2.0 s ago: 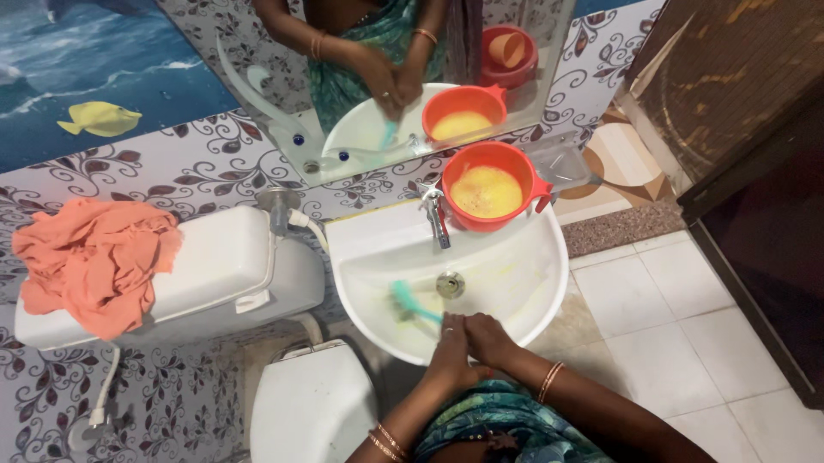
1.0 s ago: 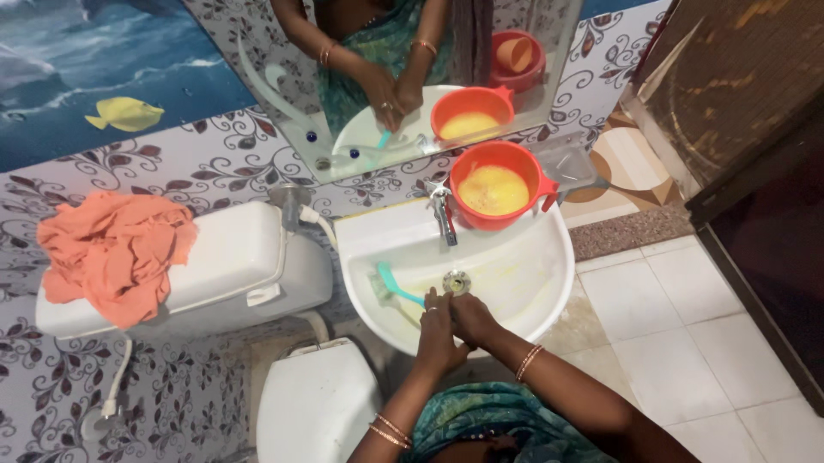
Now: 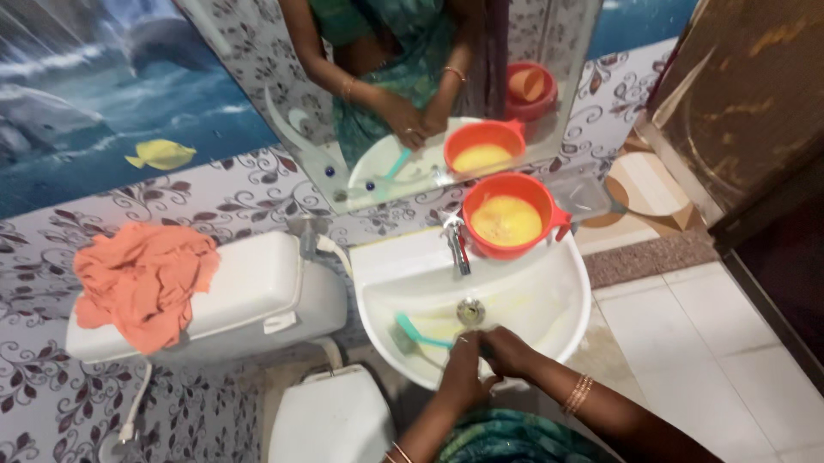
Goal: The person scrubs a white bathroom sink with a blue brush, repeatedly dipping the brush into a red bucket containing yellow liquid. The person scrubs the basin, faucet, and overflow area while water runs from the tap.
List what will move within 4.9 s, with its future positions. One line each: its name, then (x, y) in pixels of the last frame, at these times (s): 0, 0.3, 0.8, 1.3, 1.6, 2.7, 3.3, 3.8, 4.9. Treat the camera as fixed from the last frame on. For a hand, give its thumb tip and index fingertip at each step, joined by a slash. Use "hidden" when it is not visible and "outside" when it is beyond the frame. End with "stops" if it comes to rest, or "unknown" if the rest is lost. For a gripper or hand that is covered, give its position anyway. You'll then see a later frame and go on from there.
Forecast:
turquoise long-handled scrub brush: (438, 343) (452, 350) (453, 338) (425, 334) (525, 327) (487, 380) (485, 374) (474, 367) (471, 358)
left hand: (501, 381)/(484, 336) (505, 387)/(489, 339) (493, 375)/(488, 337) (472, 385)/(458, 336) (538, 409)/(523, 337) (535, 433)/(512, 361) (547, 388)/(529, 356) (506, 377)/(516, 360) (499, 374)/(494, 352)
right hand: (480, 355)/(468, 346) (501, 375)/(489, 357) (493, 370)/(488, 358) (462, 361)/(463, 357) (539, 376)/(530, 343) (537, 397)/(525, 392) (540, 377)/(523, 369) (529, 377)/(515, 366) (519, 381)/(501, 371)

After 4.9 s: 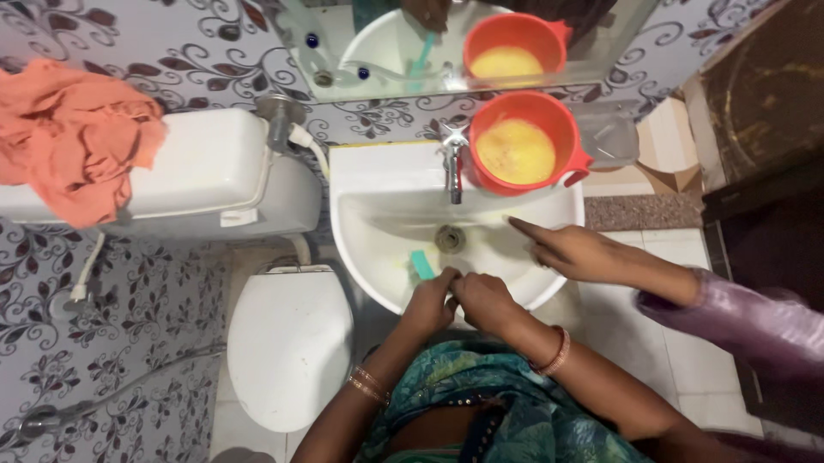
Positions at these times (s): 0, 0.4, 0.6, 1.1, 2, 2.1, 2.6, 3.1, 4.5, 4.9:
turquoise long-handled scrub brush: (431, 277) (427, 246) (430, 283) (419, 277) (399, 249) (403, 270) (401, 268) (388, 259) (532, 148) (537, 170)
left hand: (456, 297)/(457, 276) (448, 266)/(450, 250) (458, 293)/(456, 279) (453, 281)/(455, 274) (429, 263)/(429, 256) (433, 284)/(435, 275) (427, 287)/(432, 278) (413, 278)/(420, 264) (553, 165)/(566, 146) (544, 174)/(563, 137)
right hand: (474, 307)/(459, 293) (464, 271)/(445, 261) (481, 294)/(455, 279) (465, 286)/(455, 272) (442, 271)/(433, 256) (450, 289)/(440, 275) (441, 293)/(434, 279) (439, 288)/(421, 266) (561, 170)/(561, 152) (565, 184)/(559, 162)

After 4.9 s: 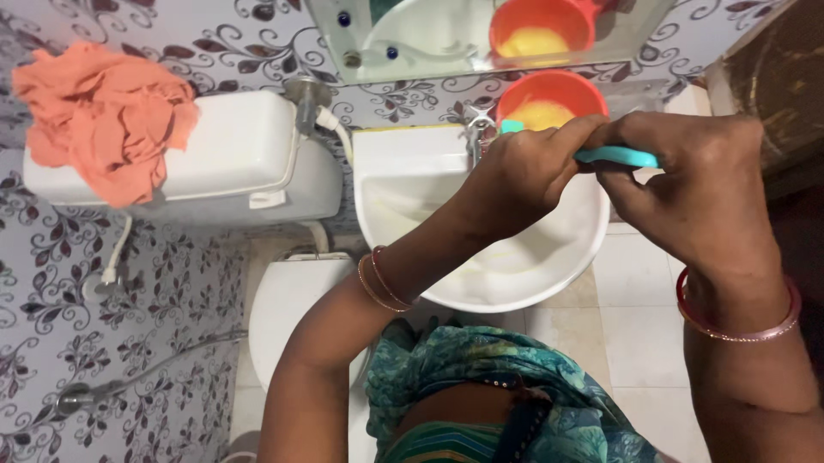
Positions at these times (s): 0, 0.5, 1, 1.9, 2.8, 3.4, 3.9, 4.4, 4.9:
turquoise long-handled scrub brush: (573, 150) (496, 270) (460, 239) (467, 272) (418, 229) (437, 240) (497, 279) (464, 269) (437, 237)
left hand: (578, 155)/(599, 117) (501, 274)/(502, 265) (473, 247)/(479, 235) (497, 270)/(495, 264) (445, 237)/(447, 231) (450, 265)/(454, 247) (505, 293)/(516, 284) (487, 272)/(497, 263) (467, 238)/(464, 237)
right hand: (605, 163)/(598, 141) (508, 269)/(494, 261) (490, 252)/(470, 236) (519, 267)/(511, 260) (456, 238)/(454, 231) (460, 271)/(448, 255) (526, 300)/(503, 278) (502, 270)/(497, 262) (474, 243)/(470, 232)

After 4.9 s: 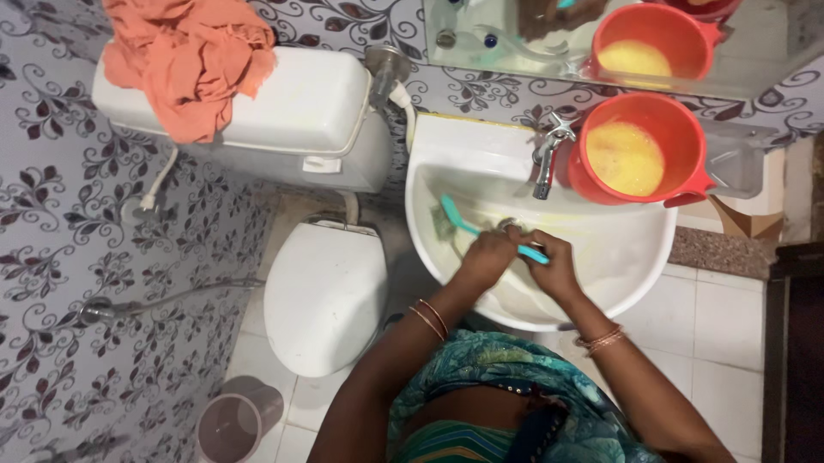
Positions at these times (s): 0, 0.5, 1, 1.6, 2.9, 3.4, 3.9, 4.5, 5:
turquoise long-handled scrub brush: (482, 235) (471, 220) (489, 253) (519, 277) (534, 259) (592, 291) (567, 298) (611, 292) (572, 296)
left hand: (512, 245)/(508, 242) (500, 236)/(499, 231) (513, 262)/(517, 245) (530, 290)/(529, 282) (541, 277)/(546, 265) (596, 324)/(609, 309) (572, 323)/(574, 315) (613, 332)/(620, 304) (585, 327)/(591, 304)
right hand: (520, 252)/(519, 240) (510, 242)/(510, 236) (526, 269)/(525, 260) (544, 298)/(534, 284) (557, 281)/(542, 266) (599, 331)/(593, 312) (607, 332)/(591, 312) (629, 339)/(616, 315) (602, 335)/(587, 311)

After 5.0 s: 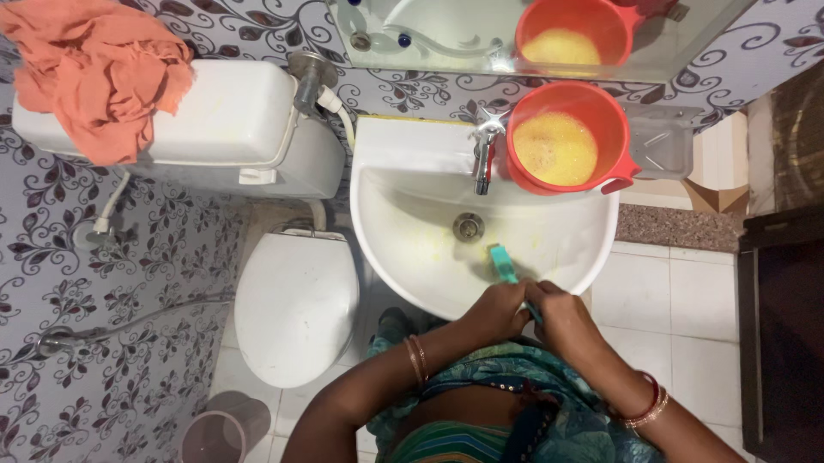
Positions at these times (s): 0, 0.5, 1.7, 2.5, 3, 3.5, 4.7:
turquoise long-handled scrub brush: (514, 282) (480, 262) (426, 261) (412, 232) (535, 191) (553, 164) (386, 151)
left hand: (529, 311)/(533, 287) (495, 281)/(498, 274) (455, 272)/(458, 260) (438, 249)/(440, 240) (561, 269)/(571, 210) (562, 185)/(580, 163) (400, 178)/(404, 154)
right hand: (544, 318)/(528, 295) (515, 288)/(505, 274) (470, 275)/(466, 266) (450, 252)/(453, 247) (560, 264)/(562, 239) (576, 202)/(568, 171) (424, 203)/(398, 173)

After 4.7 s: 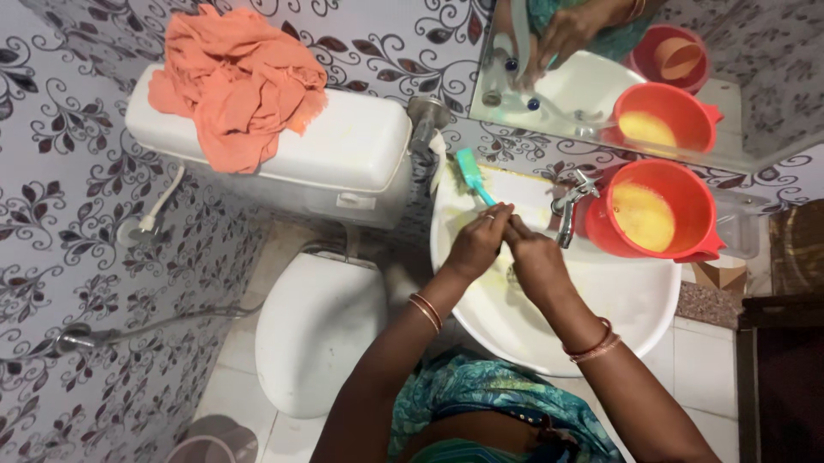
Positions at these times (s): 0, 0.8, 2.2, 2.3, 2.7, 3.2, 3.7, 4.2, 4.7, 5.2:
turquoise long-handled scrub brush: (492, 203) (550, 229) (480, 261) (481, 251) (489, 293) (508, 325) (529, 290) (505, 308) (520, 324) (551, 306)
left hand: (500, 229)/(511, 208) (550, 254)/(562, 234) (497, 286)/(504, 268) (498, 276)/(505, 256) (509, 313)/(516, 300) (531, 345)/(533, 340) (544, 323)/(550, 306) (540, 326)/(537, 323) (559, 339)/(559, 331) (551, 332)/(563, 317)
right hand: (525, 257)/(503, 225) (557, 281)/(554, 247) (521, 313)/(506, 280) (522, 299)/(508, 270) (539, 337)/(524, 308) (559, 361)/(541, 338) (555, 332)/(541, 309) (553, 342)/(542, 326) (586, 353)/(564, 333) (552, 336)/(546, 330)

